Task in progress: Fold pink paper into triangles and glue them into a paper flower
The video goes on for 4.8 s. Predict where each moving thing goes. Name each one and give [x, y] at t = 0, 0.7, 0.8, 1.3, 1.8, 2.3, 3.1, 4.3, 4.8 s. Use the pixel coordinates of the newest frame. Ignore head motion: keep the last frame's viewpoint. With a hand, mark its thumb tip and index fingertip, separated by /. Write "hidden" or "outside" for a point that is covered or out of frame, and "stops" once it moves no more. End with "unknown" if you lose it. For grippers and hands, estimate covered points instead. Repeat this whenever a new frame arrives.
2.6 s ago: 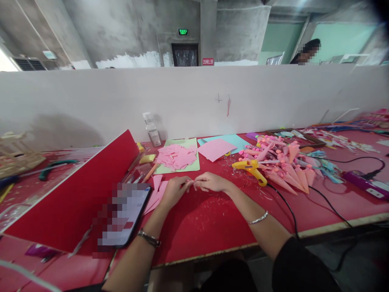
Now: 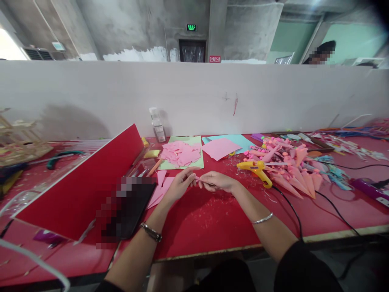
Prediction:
thin wooden stick: [212, 184] [221, 179] [220, 178] [221, 170] stops
bunch of curled pink paper petals: [196, 180] [177, 167] [177, 167] [189, 167] [192, 169] [195, 170] [193, 170] [192, 171] [195, 167]
left hand: [196, 175]/[200, 171] [178, 167]/[182, 165] [178, 167]/[181, 164] [190, 171]/[189, 165] [193, 175]/[193, 168] [191, 172]/[192, 168] [182, 171]/[185, 167] stops
right hand: [200, 179]/[201, 189] [204, 176]/[199, 170] [208, 175]/[199, 168] [197, 172]/[198, 171] [195, 173]/[191, 172] [195, 174]/[196, 178] [201, 171]/[201, 174] [199, 173]/[197, 174] [201, 170]/[199, 171]

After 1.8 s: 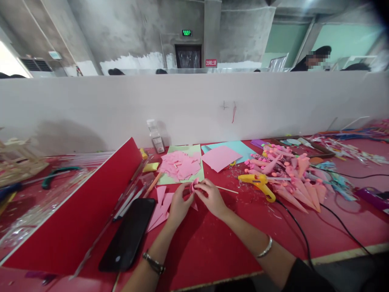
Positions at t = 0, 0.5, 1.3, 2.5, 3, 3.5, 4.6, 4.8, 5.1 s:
left hand: [195, 193]/[194, 185] [192, 190]/[194, 185] [184, 188]/[186, 183] [187, 189]/[188, 181] [185, 188]/[188, 184] [191, 197]/[193, 196] [194, 197]/[197, 186] [195, 198]/[198, 186] [191, 195]/[193, 188]
right hand: [197, 191]/[193, 189] [197, 192]/[198, 195] [203, 188]/[203, 191] [201, 190]/[199, 191] [203, 186]/[200, 187] [204, 190]/[203, 191] [195, 195]/[194, 194] stops

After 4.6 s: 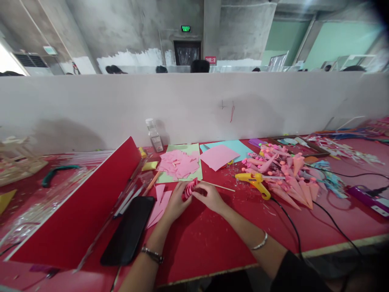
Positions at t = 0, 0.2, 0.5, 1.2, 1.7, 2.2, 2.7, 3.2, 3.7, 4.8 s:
left hand: [191, 195]/[195, 184] [193, 196]/[196, 185] [189, 193]/[191, 186] [187, 189]/[192, 185] [183, 186]/[187, 182] [185, 187]/[189, 184] [192, 192]/[191, 181] [191, 190]/[189, 179] [189, 187]/[189, 177] [189, 190]/[192, 187]
right hand: [193, 193]/[192, 192] [194, 192]/[192, 193] [196, 192]/[194, 193] [196, 191]/[195, 193] [200, 187]/[198, 188] [198, 188]/[198, 193] [197, 194]/[194, 194] [200, 189]/[198, 189] [197, 192]/[195, 192] [198, 191]/[195, 192]

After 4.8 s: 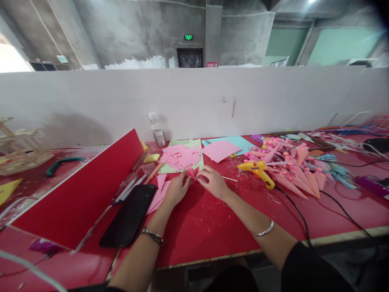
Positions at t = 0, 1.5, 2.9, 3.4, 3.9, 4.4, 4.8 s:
yellow hot glue gun: [258, 169] [229, 148] [222, 162] stops
bunch of curled pink paper petals: [192, 174] [196, 175] stops
left hand: [190, 177]/[193, 175] [192, 177]/[195, 189] [198, 180]/[198, 193] stops
right hand: [199, 178]/[196, 179] [227, 161]/[233, 154] [222, 171]/[225, 163] [223, 171]/[226, 162] stops

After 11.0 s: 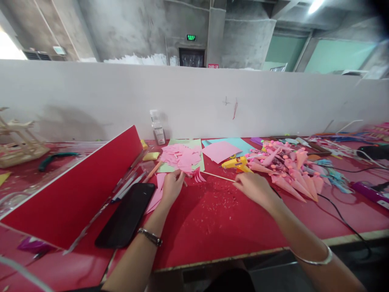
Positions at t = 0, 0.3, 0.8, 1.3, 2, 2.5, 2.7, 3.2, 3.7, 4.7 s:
bunch of curled pink paper petals: [196, 174] [196, 175] [198, 180] [202, 191] [209, 194] [213, 196] [213, 195] [213, 196] [211, 197] [210, 191]
left hand: [184, 172]/[188, 178] [179, 172]/[181, 174] [182, 175]/[185, 177] [195, 184]/[196, 187] [200, 184]/[205, 181] [207, 187]/[209, 186] [205, 186]/[206, 187] [207, 189]/[209, 189] [201, 185]/[201, 185] [203, 188]/[202, 190]
right hand: [234, 183]/[236, 185] [203, 176]/[204, 174] [207, 179]/[204, 180] [212, 189]/[208, 191] [218, 193]/[213, 195] [221, 193]/[217, 197] [221, 192]/[216, 196] [220, 193]/[216, 197] [219, 193]/[215, 196] [216, 188]/[215, 191]

